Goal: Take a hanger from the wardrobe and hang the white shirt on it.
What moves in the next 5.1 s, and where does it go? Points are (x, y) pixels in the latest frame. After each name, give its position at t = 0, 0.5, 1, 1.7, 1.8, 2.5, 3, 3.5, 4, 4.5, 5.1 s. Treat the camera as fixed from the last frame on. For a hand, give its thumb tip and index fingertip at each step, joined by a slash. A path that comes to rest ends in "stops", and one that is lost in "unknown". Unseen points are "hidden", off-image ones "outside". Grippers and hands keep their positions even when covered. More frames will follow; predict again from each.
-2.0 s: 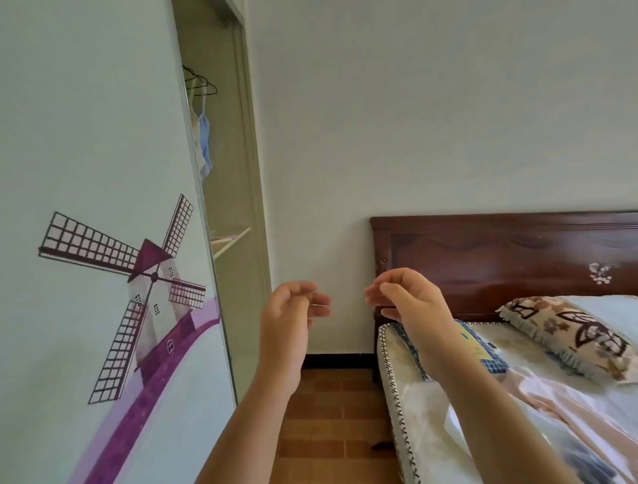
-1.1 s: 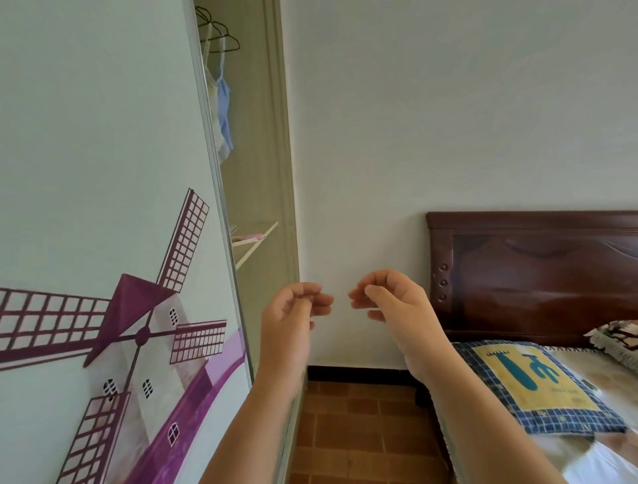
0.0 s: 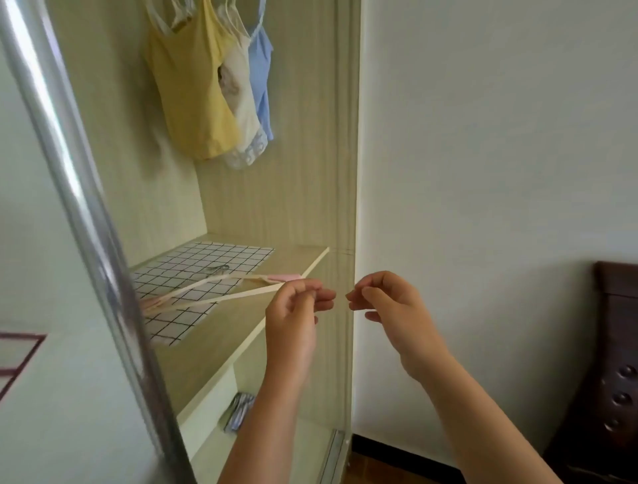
cream hanger with pink ends: (221, 284) (221, 284) (221, 284) (219, 284) (218, 284) (216, 287) (225, 268) (274, 247) (368, 241) (469, 264) outside
left hand: (311, 291)/(325, 284) (254, 276)/(264, 267) (228, 288)/(239, 280) (228, 306)/(239, 298) (227, 307)/(237, 298) (227, 307)/(237, 298) (231, 297)/(236, 292) (279, 264)/(283, 265) (362, 265)/(366, 264) (460, 290)/(465, 291) outside
right hand: (362, 289)/(355, 290) (290, 260)/(285, 259) (250, 272)/(251, 267) (231, 299)/(234, 272) (230, 299)/(234, 273) (228, 300)/(230, 272) (240, 287)/(241, 255) (288, 275)/(295, 241) (372, 273)/(391, 247) (463, 304)/(498, 276) outside

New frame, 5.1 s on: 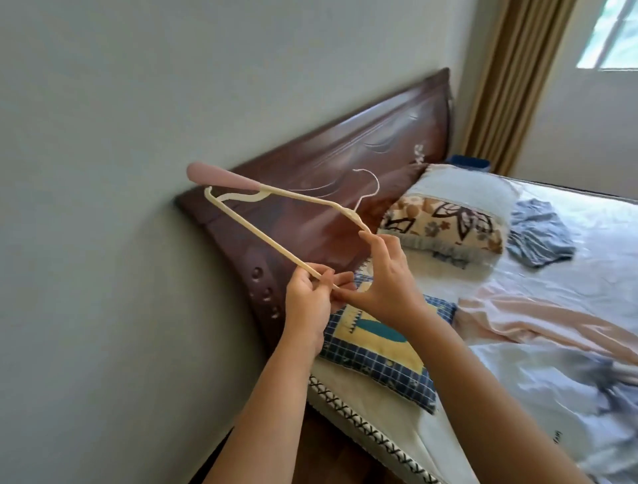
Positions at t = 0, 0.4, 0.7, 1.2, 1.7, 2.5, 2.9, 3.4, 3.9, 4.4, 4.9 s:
cream hanger with pink ends: (324, 226) (464, 225) (491, 219) outside outside outside outside outside outside outside outside
white shirt with grey striped trim: (558, 404) (558, 404) (558, 404) (558, 404) (558, 404) (558, 404) (558, 404) (558, 404) (558, 404) (564, 370) (592, 328)
left hand: (327, 269)/(332, 268) (450, 274)/(456, 273) (480, 269)/(484, 269) (625, 334)/(633, 343) outside outside outside outside (587, 476)/outside (565, 428)/(582, 417) outside
right hand: (330, 286)/(357, 228) (444, 286)/(485, 242) (471, 277)/(520, 244) (610, 334)/outside outside outside outside outside outside (567, 440)/(573, 444) (610, 398)/outside

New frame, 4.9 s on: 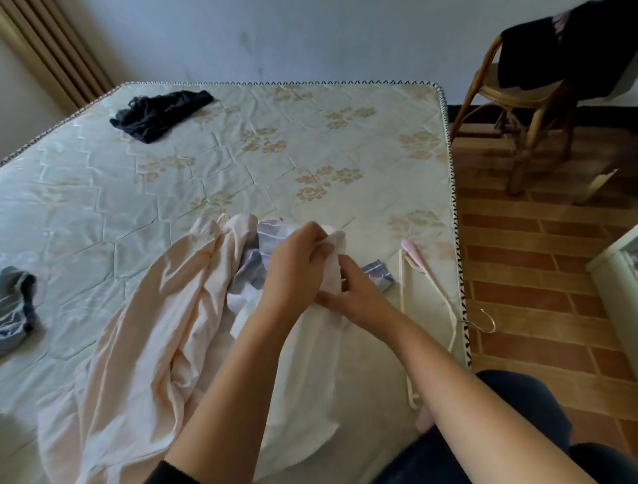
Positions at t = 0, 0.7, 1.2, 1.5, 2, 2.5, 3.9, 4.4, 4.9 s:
white shirt with grey striped trim: (304, 344) (395, 187) (430, 95) (466, 100) (435, 141) (454, 141) (466, 146) outside outside
left hand: (327, 240)/(327, 245) (441, 30)/outside (385, 9)/(389, 28) outside outside outside outside unknown
right hand: (307, 290)/(315, 257) outside/(436, 3) outside outside (474, 84)/(483, 69) outside outside unknown

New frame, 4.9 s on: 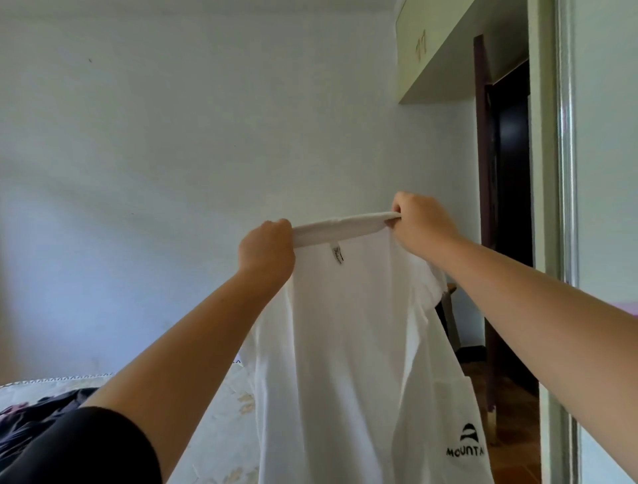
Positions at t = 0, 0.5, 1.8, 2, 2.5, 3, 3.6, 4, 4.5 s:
white shirt with grey striped trim: (354, 359) (356, 378) (187, 405) outside outside outside outside outside outside
left hand: (268, 239)/(280, 239) (281, 262)/(272, 278) (73, 184)/(77, 227) (77, 292)/(71, 335) outside outside outside outside outside
right hand: (390, 213)/(396, 214) (413, 255)/(420, 263) (229, 237)/(235, 241) (204, 328)/(216, 338) outside outside outside outside outside

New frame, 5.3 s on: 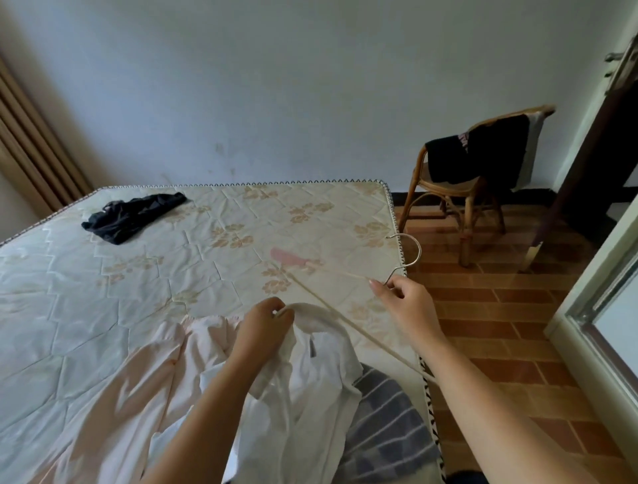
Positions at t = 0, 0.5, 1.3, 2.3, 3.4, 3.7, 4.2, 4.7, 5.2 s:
cream hanger with pink ends: (371, 301) (354, 284) (298, 334) (232, 381) (194, 424) (171, 427) (222, 300) (251, 202) (285, 123)
white shirt with grey striped trim: (304, 399) (282, 385) (278, 397) (267, 415) (246, 430) (247, 425) (256, 377) (268, 321) (309, 263)
left hand: (287, 306)/(290, 314) (242, 280)/(244, 291) (260, 276)/(259, 288) (296, 319)/(299, 313) (266, 370)/(268, 364) (280, 343)/(278, 342) (254, 264)/(250, 265) (276, 197)/(255, 205) (286, 114)/(281, 126)
right hand: (371, 279)/(385, 302) (371, 255)/(390, 291) (351, 285)/(365, 312) (304, 318)/(301, 340) (296, 365)/(299, 357) (317, 346)/(315, 349) (353, 275)/(349, 282) (360, 229)/(388, 213) (398, 144)/(439, 123)

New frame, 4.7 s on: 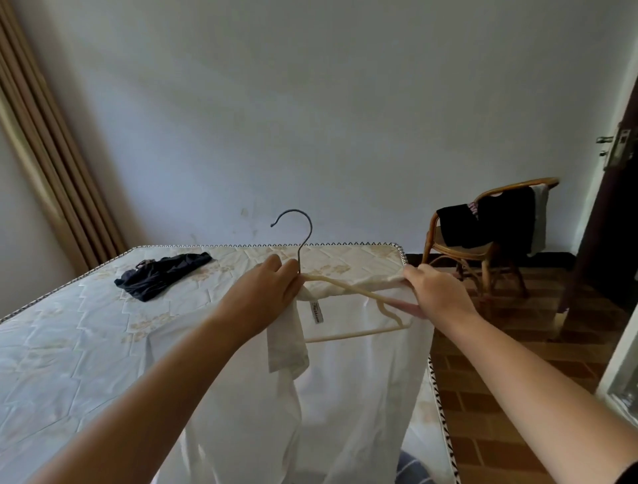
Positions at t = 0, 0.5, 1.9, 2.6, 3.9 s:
cream hanger with pink ends: (302, 294) (320, 234) (331, 213) (338, 165) (349, 180)
white shirt with grey striped trim: (294, 389) (333, 332) (349, 320) (355, 292) (365, 295)
left hand: (307, 273)/(287, 278) (317, 206)/(312, 215) (326, 190)/(320, 201) (318, 130)/(316, 142) (334, 158)/(318, 151)
right hand: (380, 301)/(405, 285) (411, 227)/(445, 211) (351, 231)/(372, 239) (397, 155)/(412, 163) (421, 151)/(439, 173)

